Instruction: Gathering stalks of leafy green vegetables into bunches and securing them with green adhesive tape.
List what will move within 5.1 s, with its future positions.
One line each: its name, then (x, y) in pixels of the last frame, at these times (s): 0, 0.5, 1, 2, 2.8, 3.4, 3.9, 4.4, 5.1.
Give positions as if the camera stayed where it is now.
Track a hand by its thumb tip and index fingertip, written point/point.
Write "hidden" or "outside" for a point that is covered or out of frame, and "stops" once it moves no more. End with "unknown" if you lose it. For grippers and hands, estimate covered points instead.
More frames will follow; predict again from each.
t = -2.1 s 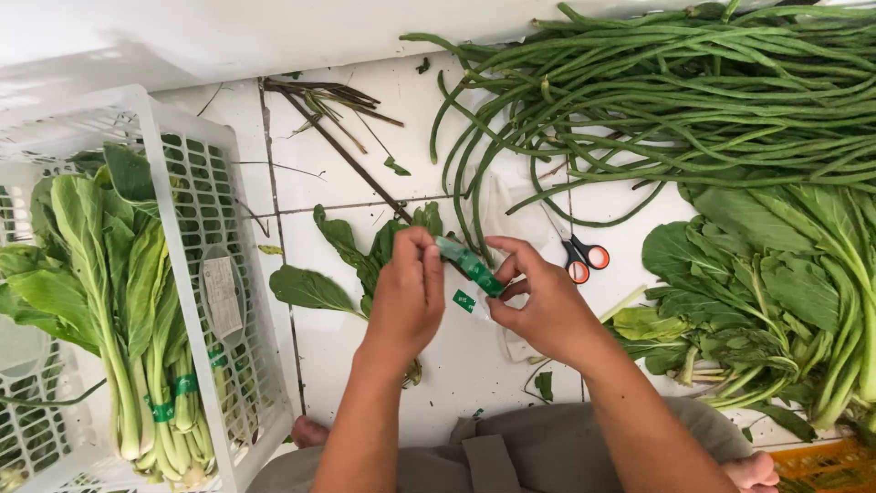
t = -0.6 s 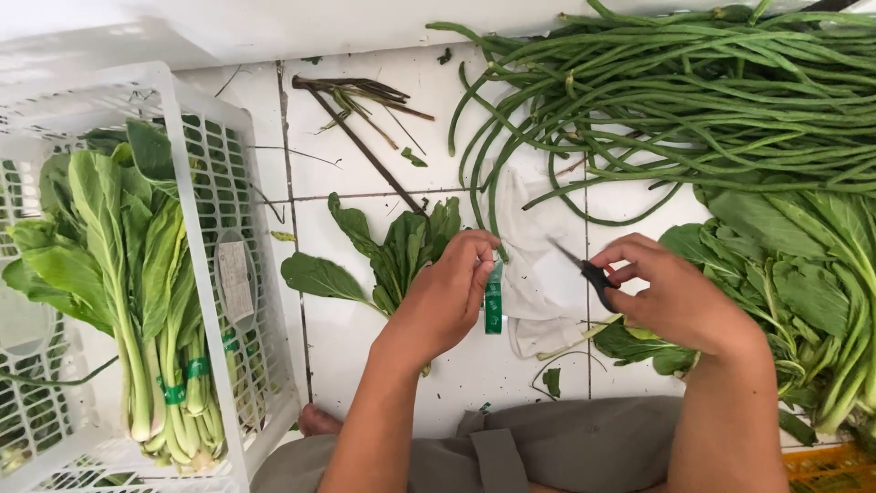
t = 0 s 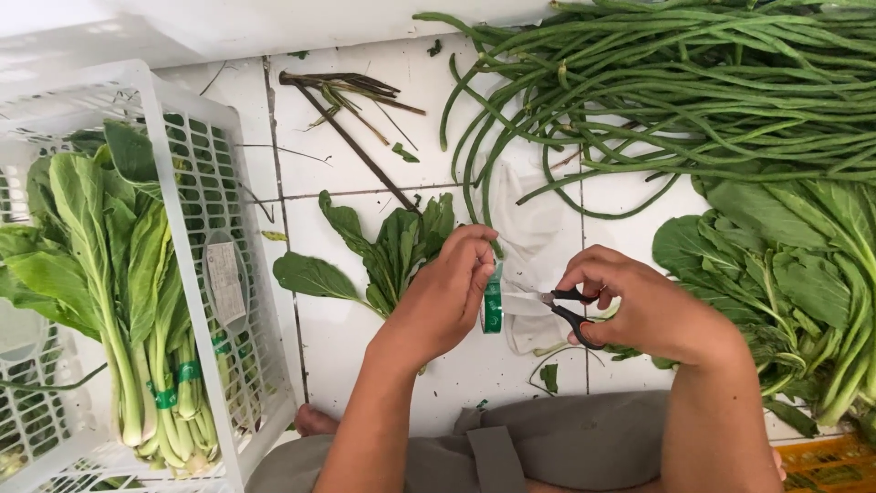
roll of green tape: (493, 304) (494, 313) (501, 308) (520, 289) stops
black and orange scissors: (558, 304) (550, 294) (574, 294) hidden hidden (611, 260) stops
small bunch of leafy greens: (382, 263) (382, 263) (382, 263) (382, 263) (393, 248) (432, 271) (421, 273) (411, 274) (397, 286)
strip of green tape: (495, 260) (498, 256) (501, 252) hidden (600, 230) (557, 256) (555, 253) (548, 256) (521, 277)
left hand: (489, 269)/(485, 269) (497, 278)/(494, 274) (483, 258)/(490, 266) (528, 281)/(537, 277) (412, 264)/(354, 239) (502, 275)/(473, 254) (502, 272)/(458, 254) (496, 267)/(453, 255) (471, 253)/(428, 264)
right hand: (582, 339)/(565, 297) (574, 319)/(546, 288) (591, 308)/(580, 287) (537, 282)/(537, 277) (600, 231)/(601, 231) (573, 253)/(540, 244) (563, 249)/(521, 244) (553, 250)/(512, 245) (526, 297)/(501, 241)

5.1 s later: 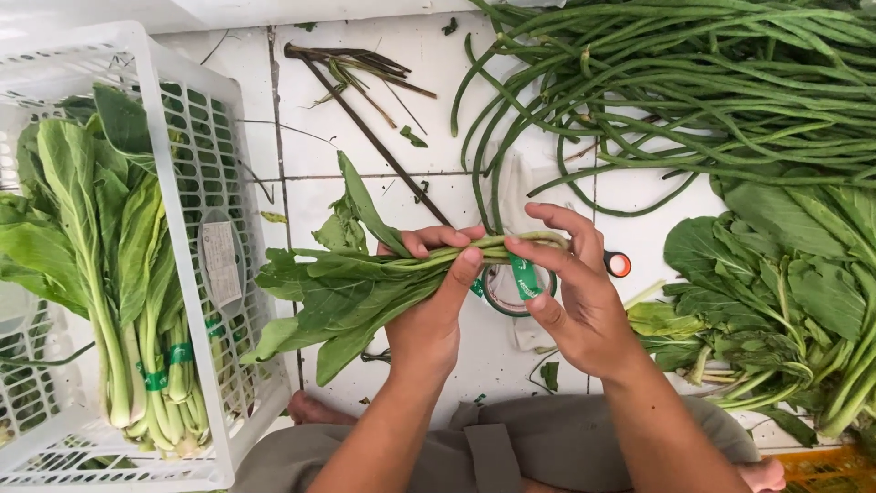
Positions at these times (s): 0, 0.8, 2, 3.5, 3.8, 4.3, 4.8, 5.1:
small bunch of leafy greens: (391, 278) (400, 278) (398, 249) (432, 257) (427, 257) (416, 259) (427, 261) (430, 265)
strip of green tape: (524, 274) (545, 263) (512, 258) (538, 269) (524, 262) (510, 270) (522, 265) (539, 267)
left hand: (473, 246)/(426, 256) (495, 260)/(449, 260) (469, 242)/(450, 235) (516, 289)/(503, 278) (511, 268)/(492, 264) (494, 258)/(475, 260) (516, 296)/(484, 262) (517, 288)/(492, 265)
right hand: (529, 295)/(504, 234) (547, 267)/(516, 244) (513, 298)/(497, 240) (555, 259)/(554, 260) (536, 272)/(533, 265) (516, 284)/(513, 283) (541, 275)/(537, 271) (555, 264)/(548, 263)

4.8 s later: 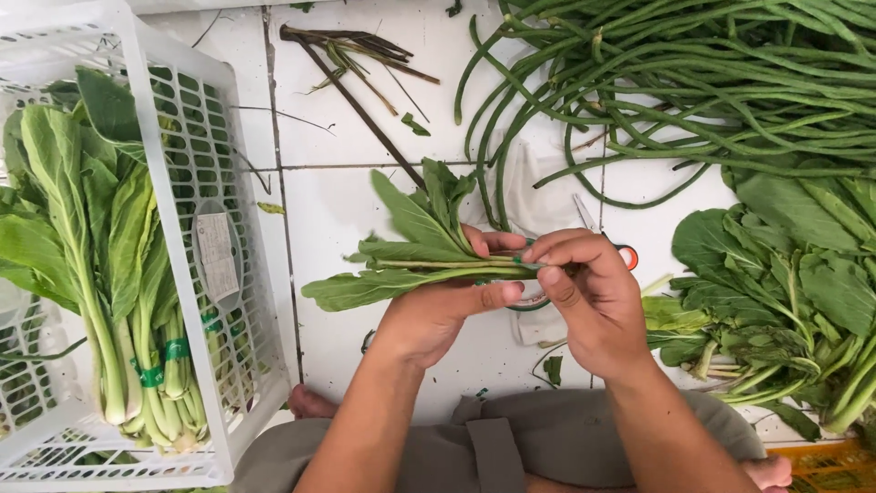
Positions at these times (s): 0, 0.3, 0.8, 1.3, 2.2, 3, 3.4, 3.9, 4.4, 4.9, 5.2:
small bunch of leafy greens: (431, 256) (433, 260) (419, 269) (403, 281) (396, 229) (441, 192) (333, 158) outside outside (37, 275) (68, 265)
strip of green tape: (527, 260) (545, 262) (534, 270) (522, 280) hidden hidden hidden hidden hidden hidden hidden
left hand: (521, 292)/(487, 257) (522, 284)/(496, 260) (489, 268)/(492, 270) (527, 292)/(518, 297) (483, 237)/(471, 250) (482, 231)/(497, 219) (399, 234)/(406, 216) (63, 330)/(77, 341) (309, 386)/(327, 349) (804, 487)/(770, 448) (371, 356)/(349, 340)
right hand: (547, 270)/(542, 266) (561, 259)/(554, 258) (554, 272)/(549, 268) (528, 292)/(524, 281) (491, 283)/(480, 269) (491, 279)/(490, 245) (449, 295)/(447, 243) (497, 297)/(493, 263) (587, 346)/(569, 319) (865, 364)/outside (875, 338)/outside

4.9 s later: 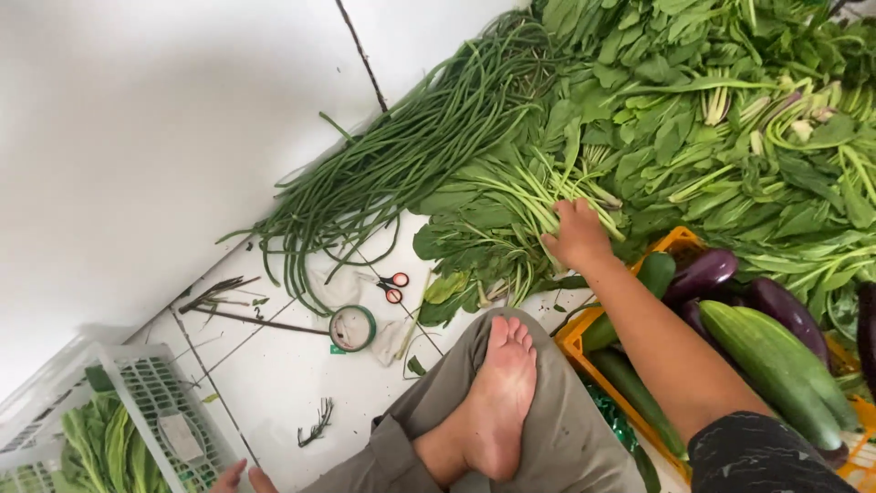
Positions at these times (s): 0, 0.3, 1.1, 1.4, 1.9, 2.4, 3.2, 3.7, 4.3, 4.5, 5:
broad-leafed stalk of greens: (513, 194) (508, 188) (476, 183) (470, 178) (499, 151) (525, 42) (476, 155) (426, 140) (238, 365) (265, 372) (235, 399)
left hand: (486, 326)/(518, 321) (279, 450)/(261, 451) (238, 488)/(233, 480) (243, 487)/(239, 479) (246, 487)/(240, 479) (247, 484)/(242, 476) (250, 479)/(245, 473) (251, 476)/(246, 469) (256, 474)/(256, 467) (263, 467)/(263, 464) (226, 399)/(277, 368)
right hand: (548, 238)/(558, 211) (545, 221)/(559, 205) (546, 181)/(545, 158) (541, 161)/(535, 145) (569, 104)/(566, 65) (626, 21)/(644, 10) (563, 140)/(558, 123) (519, 73)/(496, 70) (356, 390)/(350, 347) (367, 424)/(355, 373) (331, 451)/(313, 394)

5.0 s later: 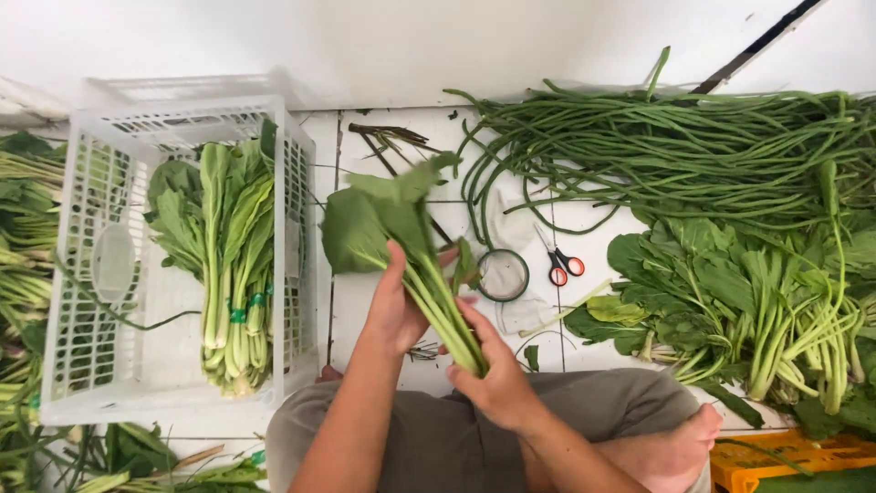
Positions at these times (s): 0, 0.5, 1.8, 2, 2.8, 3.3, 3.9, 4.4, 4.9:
roll of green tape: (502, 275) (502, 275) (480, 238) (472, 240) (480, 234) (478, 231) (485, 231) (482, 235) (487, 225)
broad-leafed stalk of greens: (411, 253) (411, 207) (396, 163) stops
left hand: (390, 243)/(434, 247) (448, 238)/(431, 239) (498, 268)/(463, 198) (490, 262)/(454, 200) (482, 264)/(451, 203) (483, 264)/(444, 200) (479, 255)/(443, 199) (449, 225)/(447, 202) (458, 233)/(447, 198)
right hand: (454, 370)/(461, 301) (515, 277)/(540, 256) (498, 238)/(499, 221) (490, 239)/(491, 223) (518, 256)/(498, 210) (514, 260)/(496, 210) (511, 236)/(499, 213) stops

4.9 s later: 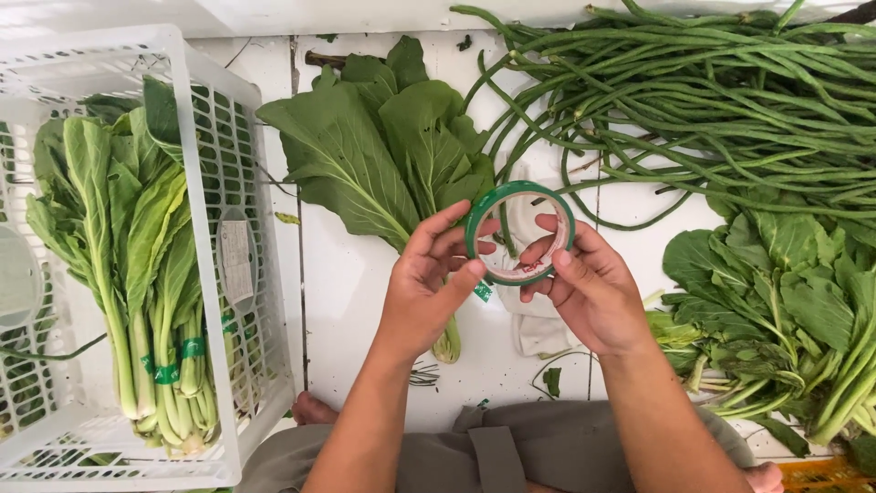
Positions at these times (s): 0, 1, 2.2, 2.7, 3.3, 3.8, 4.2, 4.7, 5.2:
roll of green tape: (519, 233) (521, 248) (506, 265) (502, 262) (506, 264) (506, 275) (504, 278) (507, 274) (501, 255)
left hand: (483, 264)/(467, 205) (490, 268)/(487, 228) (473, 258)/(477, 224) (510, 291)/(483, 224) (479, 277)/(494, 257) (481, 305)/(497, 290) (475, 309)/(496, 297) (484, 300)/(500, 283) (475, 273)/(471, 274)
right hand: (561, 256)/(541, 220) (567, 249)/(559, 220) (523, 310)/(533, 271) (509, 305)/(517, 269) (512, 302)/(516, 269) (514, 314)/(508, 285) (514, 316)/(506, 292) (518, 313)/(512, 285) (506, 295)/(508, 276)

